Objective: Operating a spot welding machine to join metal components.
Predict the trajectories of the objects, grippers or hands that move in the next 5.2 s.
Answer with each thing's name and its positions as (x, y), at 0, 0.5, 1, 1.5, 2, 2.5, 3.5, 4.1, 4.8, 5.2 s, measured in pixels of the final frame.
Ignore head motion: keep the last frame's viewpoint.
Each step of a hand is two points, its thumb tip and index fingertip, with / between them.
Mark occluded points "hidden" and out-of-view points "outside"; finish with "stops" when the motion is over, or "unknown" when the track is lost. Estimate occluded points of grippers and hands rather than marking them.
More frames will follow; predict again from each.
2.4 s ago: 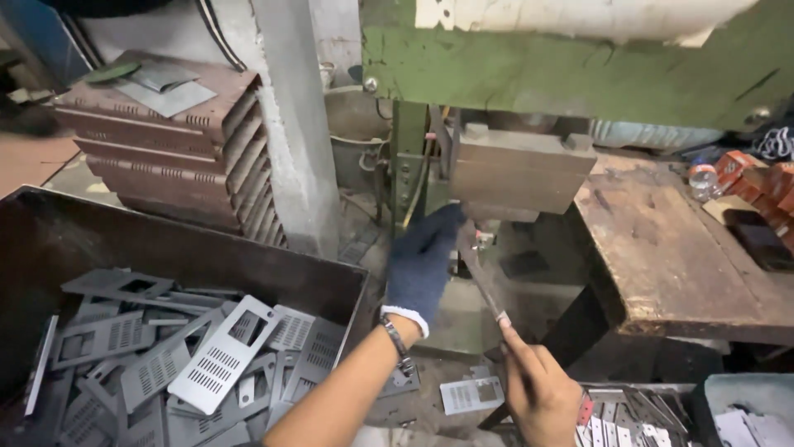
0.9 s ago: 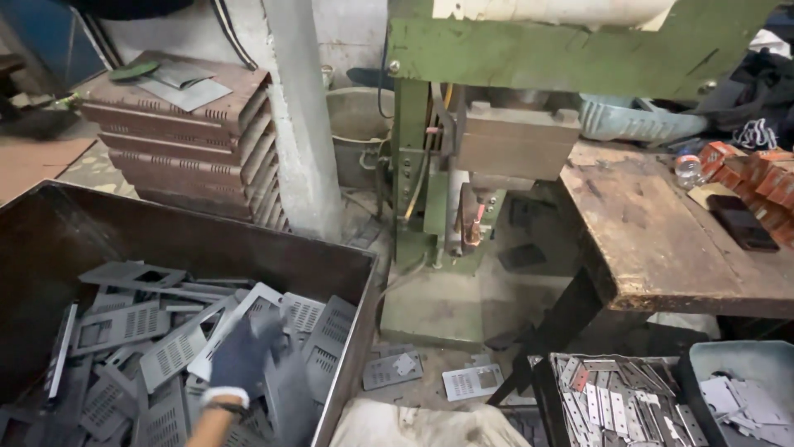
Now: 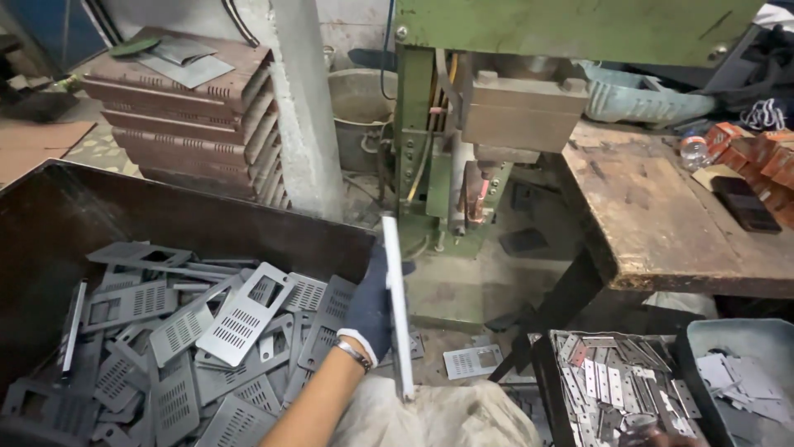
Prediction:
grey vented metal panel: (398, 305) (465, 324) (462, 315) (471, 273) (454, 245) (456, 236) (454, 211) (452, 177) stops
small metal hinge: hidden (494, 285) (490, 283) (507, 283) (486, 276) (486, 267) (487, 240) (484, 194) stops
left hand: (381, 253)/(409, 270) (480, 258)/(466, 275) (484, 254)/(473, 271) (495, 313)/(493, 337) (439, 273)/(446, 266) (436, 263)/(446, 251) (439, 234)/(445, 227) (442, 191)/(439, 188) (416, 183)/(414, 187) (416, 182)/(412, 185)

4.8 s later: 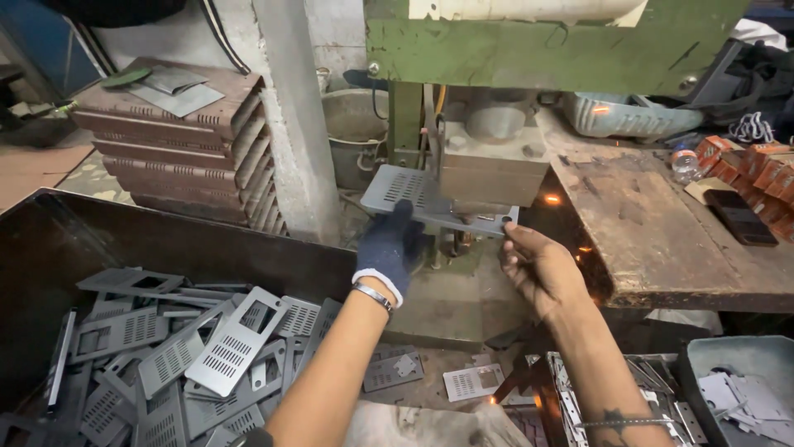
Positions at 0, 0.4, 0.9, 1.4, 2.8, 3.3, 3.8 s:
grey vented metal panel: (439, 202) (445, 201) (433, 203) (444, 201) (449, 205) (423, 201) (418, 200)
small metal hinge: (473, 216) (473, 216) (468, 215) hidden hidden (456, 211) hidden
left hand: (406, 206)/(404, 209) (406, 204)/(402, 207) (402, 212)/(401, 212) (414, 207)/(413, 212) (418, 212)/(413, 208) (390, 208)/(390, 204) (385, 207)/(383, 207)
right hand: (511, 228)/(509, 230) (510, 229)/(507, 231) (510, 222)/(508, 224) (528, 208)/(521, 211) (529, 222)/(528, 227) (498, 215)/(499, 220) (494, 217)/(488, 217)

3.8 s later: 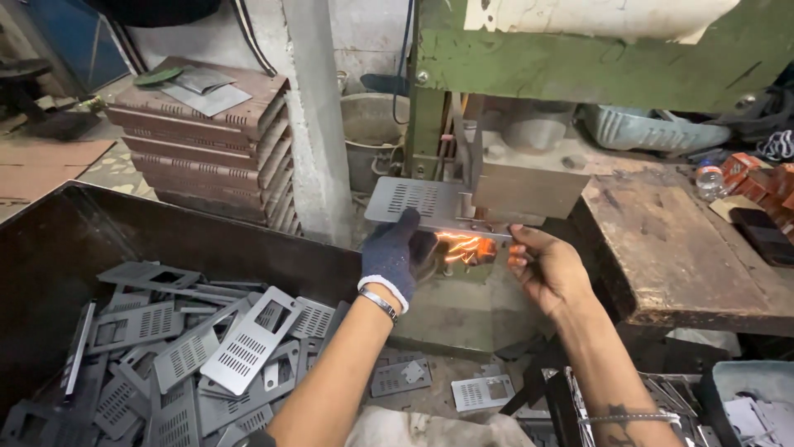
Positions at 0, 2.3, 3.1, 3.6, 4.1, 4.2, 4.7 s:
grey vented metal panel: (444, 209) (527, 401) (524, 316) (521, 323) (513, 326) (514, 328) (515, 336)
small metal hinge: hidden hidden (489, 332) (493, 341) (483, 343) stops
small square metal cover plate: hidden (773, 379) (530, 335) (527, 343) (507, 358) stops
left hand: (411, 214)/(409, 214) (465, 421)/(471, 406) (472, 350)/(485, 343) (474, 362)/(490, 354) (477, 369)/(485, 355) stops
right hand: (521, 230)/(515, 230) (784, 403)/(777, 391) (545, 350)/(548, 345) (543, 358)/(544, 354) (517, 369)/(529, 368) (517, 370)/(528, 369) (518, 378)/(528, 375)

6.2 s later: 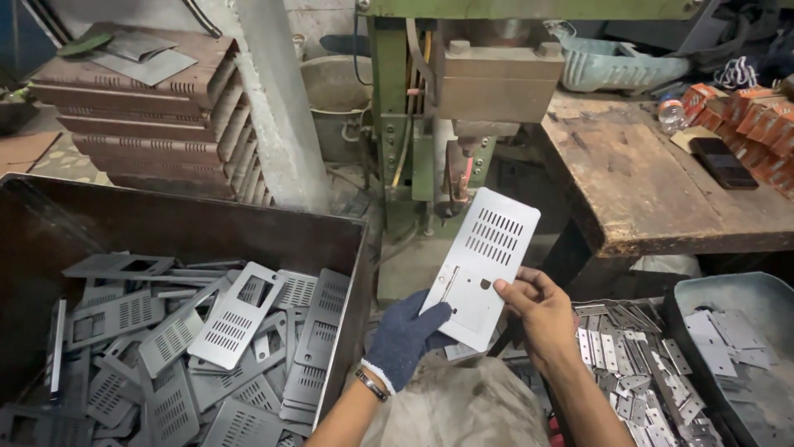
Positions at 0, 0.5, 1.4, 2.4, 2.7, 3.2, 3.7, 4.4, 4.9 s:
grey vented metal panel: (480, 268) (479, 268) (479, 268) (477, 266) (481, 269) (479, 272) (478, 273) (491, 270) (479, 185)
small metal hinge: (449, 283) (449, 283) (448, 282) (446, 281) (451, 281) (450, 283) (449, 282) (460, 278) (453, 186)
small square metal cover plate: (471, 299) (471, 299) (470, 297) (468, 296) (472, 296) (471, 300) (470, 300) (484, 296) (480, 196)
left hand: (444, 307)/(454, 295) (441, 303)/(449, 290) (440, 302)/(446, 289) (439, 301)/(445, 288) (432, 296)/(449, 288) (441, 302)/(450, 291) (440, 301)/(449, 291) (454, 298)/(460, 289) (456, 205)/(466, 200)
right hand: (501, 284)/(507, 272) (501, 282)/(506, 273) (498, 280)/(504, 273) (495, 281)/(502, 272) (500, 281)/(505, 272) (498, 284)/(504, 276) (498, 285)/(502, 278) (515, 284)/(520, 276) (508, 178)/(508, 177)

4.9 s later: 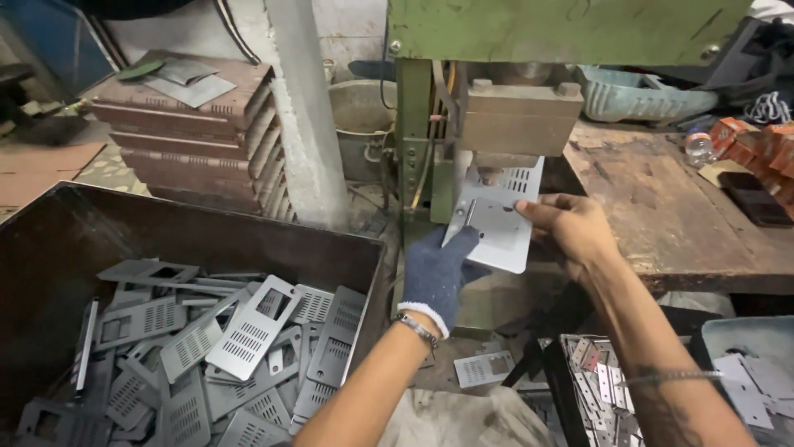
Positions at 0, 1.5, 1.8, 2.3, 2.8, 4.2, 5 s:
grey vented metal panel: (495, 214) (489, 207) (489, 207) (489, 199) (491, 193) (500, 201) hidden
small metal hinge: (469, 214) hidden hidden (465, 205) (469, 197) (474, 202) hidden
small square metal cover plate: (495, 225) (496, 214) (495, 213) (491, 209) (495, 200) (500, 208) hidden
left hand: (471, 233)/(481, 228) (469, 217)/(474, 212) (470, 221)/(472, 214) (465, 230)/(462, 217) (468, 223)/(463, 207) (466, 229)/(465, 212) (332, 287)/(330, 277)
right hand: (523, 208)/(524, 207) (524, 189)/(522, 191) (526, 194)/(525, 191) (518, 186)/(516, 187) (521, 175)/(521, 174) (533, 187)/(532, 180) (741, 345)/(731, 336)

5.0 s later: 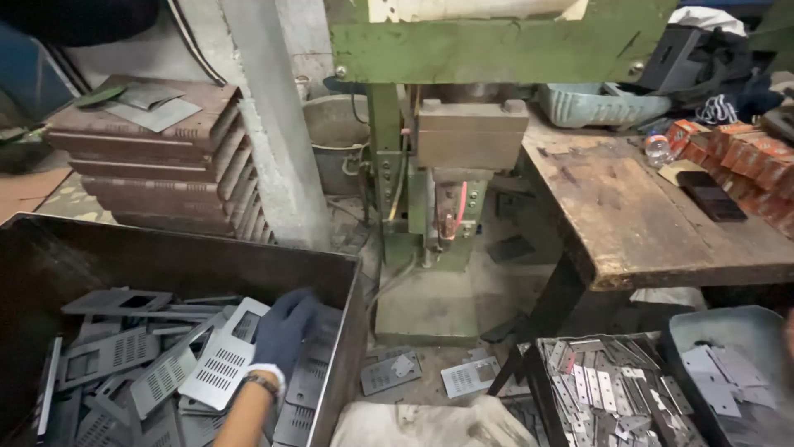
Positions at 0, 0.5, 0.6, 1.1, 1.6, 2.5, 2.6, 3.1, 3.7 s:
grey vented metal panel: (319, 351) (319, 351) (319, 351) (325, 347) (315, 354) (261, 309) (261, 313) (291, 338) (236, 264)
grey vented metal panel: hidden hidden hidden hidden hidden (298, 352) (290, 366) (240, 334) hidden
left hand: (312, 304)/(310, 295) (308, 387)/(293, 365) (301, 375)/(289, 363) (319, 376)/(307, 367) (294, 367)/(284, 362) (266, 343)/(266, 328) (265, 339)/(268, 326) (273, 385)/(275, 354) (235, 285)/(248, 275)
right hand: (711, 338)/(702, 330) (608, 436)/(622, 403) (602, 434)/(616, 406) outside/(616, 429) (630, 443)/(622, 428) outside outside/(646, 443) outside (613, 392)/(613, 392)

